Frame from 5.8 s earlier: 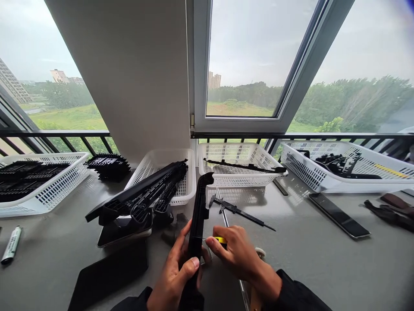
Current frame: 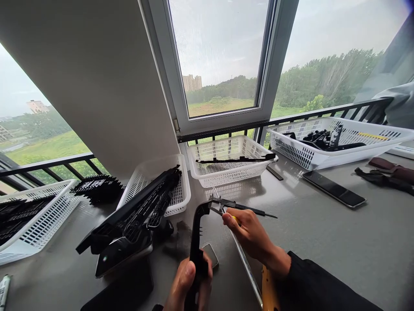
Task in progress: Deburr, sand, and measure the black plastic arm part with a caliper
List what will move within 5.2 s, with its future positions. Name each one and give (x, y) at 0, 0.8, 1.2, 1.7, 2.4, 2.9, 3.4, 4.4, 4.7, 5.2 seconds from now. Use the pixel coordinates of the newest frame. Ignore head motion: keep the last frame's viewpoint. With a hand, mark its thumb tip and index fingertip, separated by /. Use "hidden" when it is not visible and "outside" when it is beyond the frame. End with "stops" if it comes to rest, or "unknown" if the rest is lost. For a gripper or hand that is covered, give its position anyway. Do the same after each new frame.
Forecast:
black plastic arm part: (195, 254) (195, 254) (193, 253) (197, 254) (198, 254) (200, 255) (194, 256) (203, 262) (204, 263) (214, 276)
left hand: (191, 259)/(213, 277) (191, 256)/(213, 279) (191, 257)/(212, 277) (199, 255)/(212, 277) (208, 256)/(209, 276) (210, 257)/(210, 273) (190, 251)/(211, 275) (198, 255)/(219, 287) (197, 250)/(223, 290) (207, 254)/(242, 294)
right hand: (219, 215)/(236, 230) (218, 217)/(236, 232) (220, 216)/(236, 233) (219, 213)/(233, 226) (220, 214)/(234, 218) (219, 217)/(231, 216) (218, 219)/(229, 220) (221, 217)/(238, 231) (224, 224)/(224, 213) (220, 223)/(227, 228)

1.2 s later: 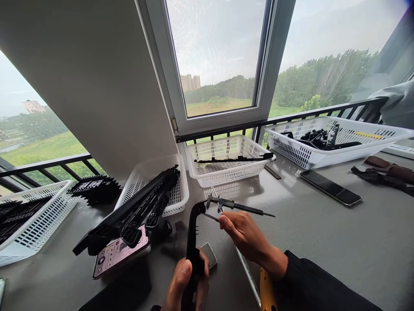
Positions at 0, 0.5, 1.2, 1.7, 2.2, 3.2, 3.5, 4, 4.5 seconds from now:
black plastic arm part: (191, 253) (195, 253) (196, 254) (198, 254) (192, 256) (201, 262) (202, 263) (212, 276) (200, 271)
yellow and black utility knife: (229, 225) (232, 216) (234, 214) (233, 215) (233, 218) (235, 219) (237, 220) (236, 222) (228, 232)
left hand: (189, 256)/(210, 277) (197, 255)/(210, 276) (207, 256)/(207, 275) (208, 257)/(208, 272) (189, 251)/(209, 274) (196, 255)/(217, 286) (195, 250)/(221, 289) (205, 254)/(240, 293) (196, 252)/(216, 275)
right hand: (219, 215)/(234, 232) (217, 213)/(231, 226) (218, 214)/(232, 217) (217, 217)/(229, 215) (216, 218)/(227, 220) (219, 217)/(236, 230) (222, 223)/(222, 212) (218, 222)/(225, 228) (216, 231)/(214, 225)

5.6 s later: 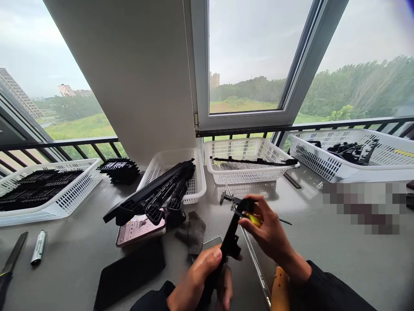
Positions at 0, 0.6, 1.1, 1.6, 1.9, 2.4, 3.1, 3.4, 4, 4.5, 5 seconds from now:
black plastic arm part: (226, 247) (221, 238) (222, 238) (221, 232) (227, 233) (231, 230) (226, 218) (226, 216) (229, 218) (226, 216) (219, 213)
yellow and black utility knife: (254, 219) (246, 227) (245, 228) (242, 227) (251, 217) (260, 215) (253, 221) (252, 218) (257, 226) (250, 226) (242, 226)
left hand: (219, 245)/(242, 262) (217, 241)/(234, 237) (215, 242)/(235, 240) (228, 261)/(234, 238) (231, 263)/(233, 232) (227, 260)/(226, 234) (224, 245)/(225, 226) (224, 242)/(226, 225) (225, 245)/(229, 225) (222, 240)/(225, 222) (218, 235)/(221, 219)
right hand: (237, 218)/(243, 203) (236, 222)/(235, 192) (235, 226)/(229, 199) (232, 222)/(229, 200) (240, 209)/(239, 197) (242, 201)/(246, 194) (235, 213)/(247, 221) (235, 211)/(239, 216) (241, 202)/(240, 208) (235, 211)/(243, 229) (230, 219)/(238, 237)

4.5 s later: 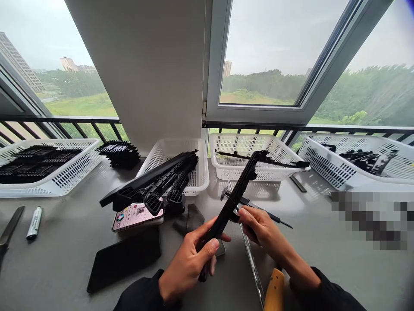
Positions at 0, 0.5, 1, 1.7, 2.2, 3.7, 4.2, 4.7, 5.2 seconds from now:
black plastic arm part: (228, 212) (220, 208) (225, 203) (227, 203) (230, 203) (238, 198) stops
yellow and black utility knife: (251, 225) (243, 223) (247, 218) (238, 239) (248, 224) (252, 224) stops
left hand: (222, 236)/(225, 217) (218, 231)/(221, 213) (218, 244)/(219, 212) (219, 238)/(222, 212) (227, 257)/(226, 228) (160, 212)/(147, 207) (158, 221)/(140, 208) (155, 220)/(144, 210) (160, 218)/(150, 207)
right hand: (238, 208)/(243, 226) (231, 215)/(237, 233) (234, 210)/(241, 228) (223, 234)/(235, 247) (227, 217)/(236, 224) (235, 209)/(243, 219) stops

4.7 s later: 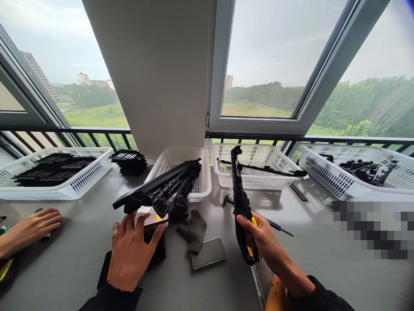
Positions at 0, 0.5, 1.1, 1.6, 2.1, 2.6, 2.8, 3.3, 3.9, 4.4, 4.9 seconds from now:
black plastic arm part: (240, 205) (240, 205) (240, 204) (240, 205) (240, 205) (239, 204) (238, 201) (228, 196) (231, 200) (227, 200) (227, 199)
yellow and black utility knife: (253, 230) (253, 230) (253, 229) (253, 230) (254, 230) (252, 230) (252, 227) (249, 225) (242, 236) (240, 244) (242, 237)
left hand: (162, 225)/(151, 215) (166, 223)/(157, 213) (160, 218)/(156, 209) (162, 226)/(156, 210) (178, 231)/(173, 207) (200, 252)/(201, 231) (231, 240)/(225, 222) (227, 224)/(223, 217) (221, 220)/(226, 218) (221, 223)/(222, 216) (222, 225)/(224, 216)
right hand: (236, 215)/(246, 227) (236, 214)/(246, 227) (237, 214)/(246, 226) (236, 215)/(246, 226) (236, 215)/(245, 226) (236, 214)/(245, 225) (234, 215)/(240, 224) (235, 217)/(236, 233) (230, 227)/(234, 243) (228, 234)/(234, 252) (231, 228)/(234, 244)

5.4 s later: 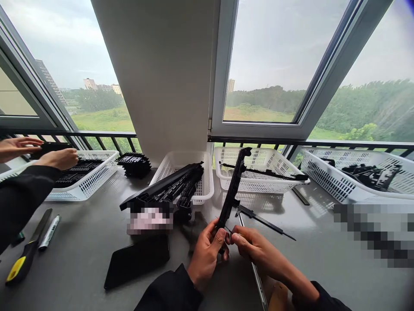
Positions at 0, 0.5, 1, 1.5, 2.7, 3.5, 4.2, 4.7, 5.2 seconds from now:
black plastic arm part: (230, 200) (226, 202) (225, 202) (222, 197) (228, 203) (229, 205) (230, 209) (226, 209) (238, 221)
yellow and black utility knife: (241, 242) (241, 245) (238, 250) (237, 254) (243, 241) (244, 238) (245, 237) (248, 234) (258, 236)
left hand: (227, 228)/(230, 222) (209, 216)/(218, 211) (206, 214)/(216, 212) (205, 215)/(214, 211) (226, 226)/(224, 217) (225, 230)/(224, 217) (232, 233)/(229, 220) (224, 233)/(225, 219) (238, 251)/(239, 228)
right hand: (232, 233)/(239, 247) (227, 244)/(234, 255) (227, 247)/(238, 259) (225, 249)/(238, 263) (232, 234)/(236, 250) (233, 229)/(235, 246) (235, 228)/(237, 245) (236, 225)/(241, 239) (242, 216)/(246, 226)

